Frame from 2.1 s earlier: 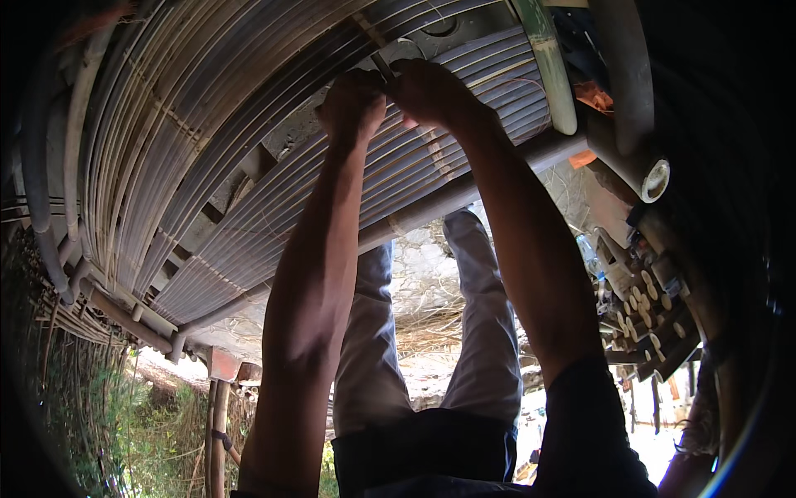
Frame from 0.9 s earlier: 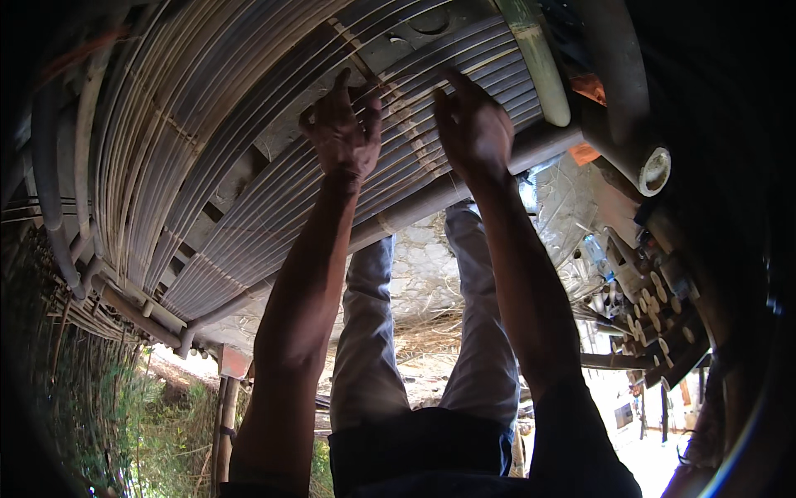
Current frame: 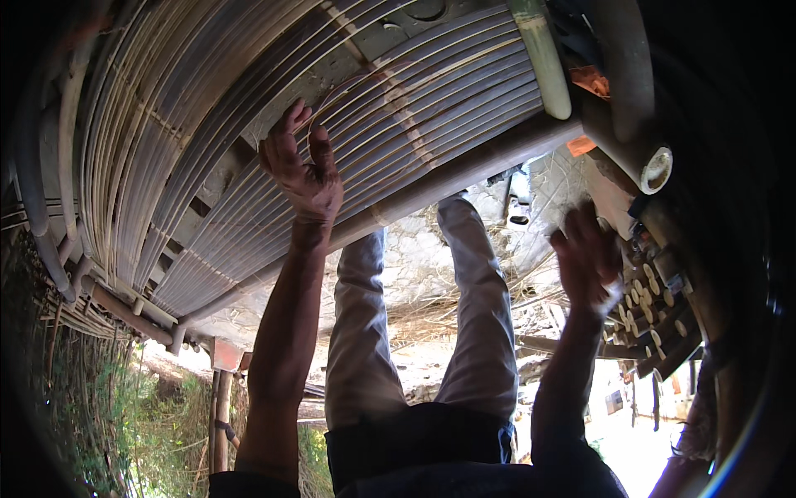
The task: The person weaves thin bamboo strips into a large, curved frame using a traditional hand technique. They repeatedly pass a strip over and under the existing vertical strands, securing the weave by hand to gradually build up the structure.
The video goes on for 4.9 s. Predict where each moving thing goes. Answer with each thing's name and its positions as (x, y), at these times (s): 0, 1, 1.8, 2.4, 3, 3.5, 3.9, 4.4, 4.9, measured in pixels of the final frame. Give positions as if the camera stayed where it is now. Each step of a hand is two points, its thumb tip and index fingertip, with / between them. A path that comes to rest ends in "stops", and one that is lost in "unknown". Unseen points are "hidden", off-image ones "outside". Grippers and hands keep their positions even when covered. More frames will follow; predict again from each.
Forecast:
thin binding strip: (326, 102) (436, 212) (478, 77) (463, 168) (495, 207) (490, 94) (399, 92) (391, 97) (616, 136)
left hand: (327, 125)/(303, 100) (449, 267)/(449, 256) (430, 142)/(442, 105) (443, 162)/(440, 157) (386, 105)/(346, 76) (356, 76)/(350, 72) (358, 70)/(359, 72) (310, 117)/(288, 98) (376, 73)/(365, 83)
right hand: (593, 252)/(574, 233) (442, 177)/(455, 159) (500, 275)/(506, 263) (476, 197)/(439, 191) (639, 288)/(647, 279) (365, 63)/(373, 60) (368, 71)/(378, 86) (562, 112)/(515, 43) unknown

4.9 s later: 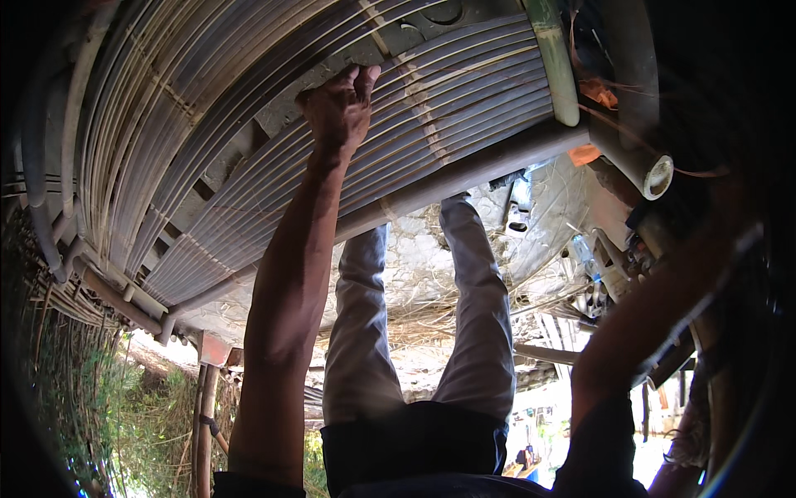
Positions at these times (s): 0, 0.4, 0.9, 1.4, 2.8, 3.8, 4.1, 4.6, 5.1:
thin binding strip: (622, 131) (500, 93) (507, 55) (407, 95) (496, 125) hidden hidden hidden hidden
thin binding strip: hidden hidden hidden hidden hidden (212, 223) (211, 251) (270, 310) (267, 314)
left hand: (380, 67)/(367, 77) (348, 68)/(348, 83) (360, 65)/(355, 73) (335, 84)/(316, 66) (357, 70)/(355, 76) (203, 262)/(198, 251) (204, 269)/(201, 259) (258, 252)/(245, 235) (228, 235)/(229, 221)

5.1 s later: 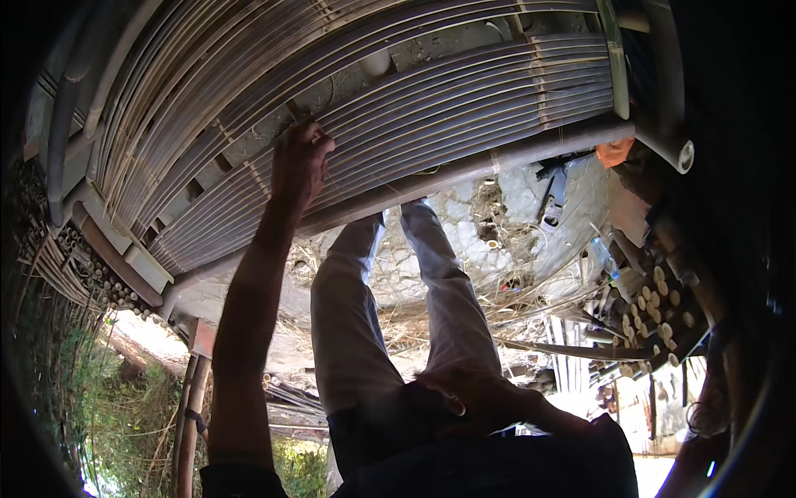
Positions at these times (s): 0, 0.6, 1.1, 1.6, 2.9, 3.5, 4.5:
thin binding strip: (373, 237) (408, 268) (382, 277) (412, 277) (354, 137) (409, 113) (358, 213)
left hand: (320, 159)/(331, 140) (372, 230)/(367, 222) (362, 234)/(361, 227) (373, 233)/(365, 229) (318, 127)/(316, 130) (318, 120)/(317, 120) (309, 125)/(305, 116)
right hand: (439, 430)/(433, 407) (524, 391)/(516, 390) (498, 412)/(491, 404) (580, 412)/(577, 401) (397, 89)/(403, 83) (308, 121)/(316, 129) (486, 343)/(489, 350)

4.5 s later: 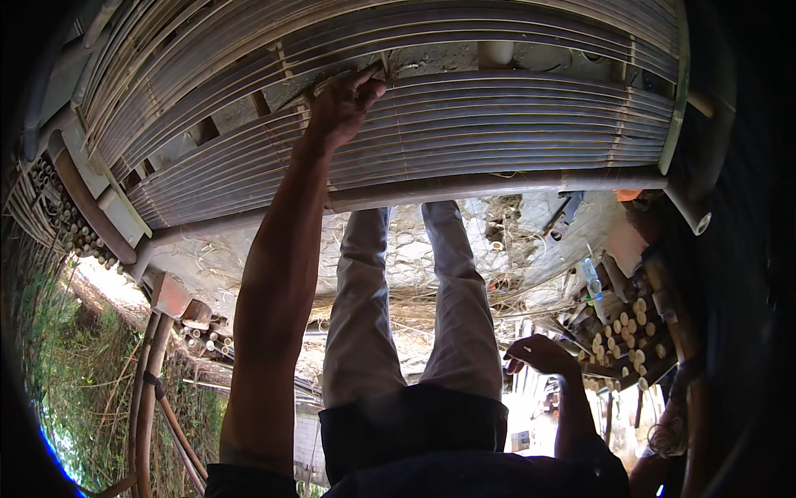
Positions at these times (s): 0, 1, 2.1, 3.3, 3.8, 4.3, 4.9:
thin binding strip: (442, 205) (469, 186) (381, 138) stops
thin binding strip: hidden hidden (317, 208) (316, 153) (238, 150) (142, 235) (350, 204)
left hand: (386, 86)/(377, 74) (388, 86)/(373, 79) (375, 245)/(370, 220) (281, 113)/(280, 107) (195, 188)/(207, 173) (41, 366)/(52, 374) (265, 122)/(259, 101)
right hand: (514, 349)/(513, 356) (570, 327)/(568, 313) (312, 194)/(326, 183) (266, 119)/(263, 124) (277, 123)/(283, 110) (247, 133)/(245, 102) (622, 340)/(621, 335)

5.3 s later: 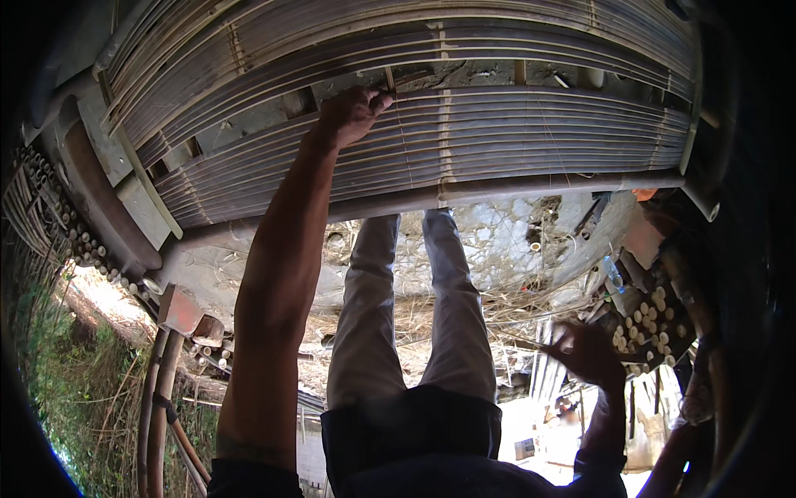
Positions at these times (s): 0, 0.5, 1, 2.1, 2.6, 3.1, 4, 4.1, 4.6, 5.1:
thin binding strip: (466, 218) (506, 123) (477, 169) hidden hidden hidden hidden hidden hidden hidden
thin binding strip: hidden hidden hidden hidden (249, 179) (223, 182) (131, 199) (112, 216) (116, 244) (301, 227)
left hand: (394, 99)/(381, 96) (396, 103)/(383, 100) (390, 96)/(379, 90) (257, 232)/(239, 213) (205, 159)/(196, 154) (183, 147)/(184, 149) (115, 214)/(119, 199) (86, 256)/(87, 231) (64, 290)/(62, 282) (197, 162)/(199, 148)
right hand: (551, 359)/(558, 336) (625, 216)/(628, 186) (579, 257)/(584, 240) (527, 280)/(532, 277) (362, 177)/(369, 166) (226, 151)/(229, 129) (157, 169)/(162, 148) (152, 177)/(153, 148) (311, 209)/(329, 195) (440, 328)/(456, 330)

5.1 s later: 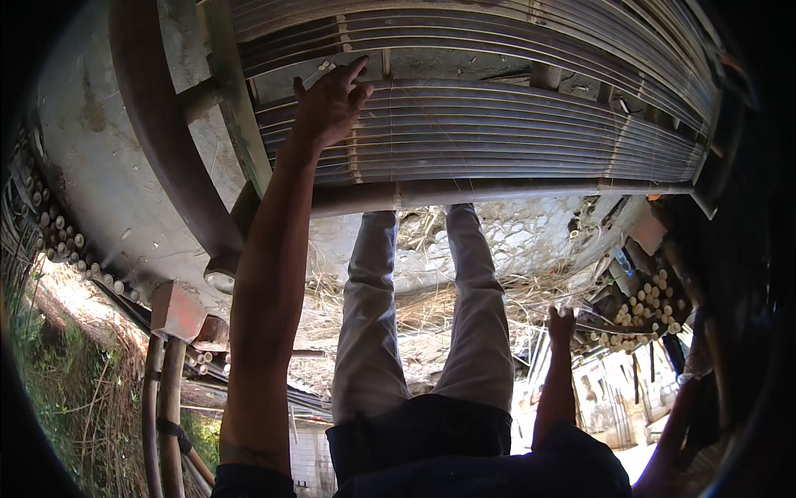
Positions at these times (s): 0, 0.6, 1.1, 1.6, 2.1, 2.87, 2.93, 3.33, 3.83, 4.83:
thin binding strip: (466, 199) (414, 169) (396, 164) (441, 187) (441, 193) (469, 138) (472, 140) (474, 138) (496, 122) (481, 141)
long bamboo slat: hidden hidden hidden (520, 57) (536, 61) (528, 78) (527, 80) (501, 79) (499, 75) (510, 80)
left hand: (369, 85)/(360, 70) (380, 86)/(366, 83) (376, 89)/(367, 85) (375, 73)/(362, 67) (364, 62)/(364, 61) (419, 76)/(423, 84) (392, 78)/(393, 78) (322, 83)/(323, 73) (319, 72)/(310, 83) (359, 57)/(358, 57)
right hand: (549, 302)/(558, 303) (553, 181)/(504, 184) (438, 216)/(439, 206) (517, 254)/(509, 250) (529, 298)/(529, 298) (628, 257)/(628, 245) (632, 253)/(632, 241) (546, 84)/(543, 84) (372, 82)/(372, 82) (403, 71)/(411, 62)

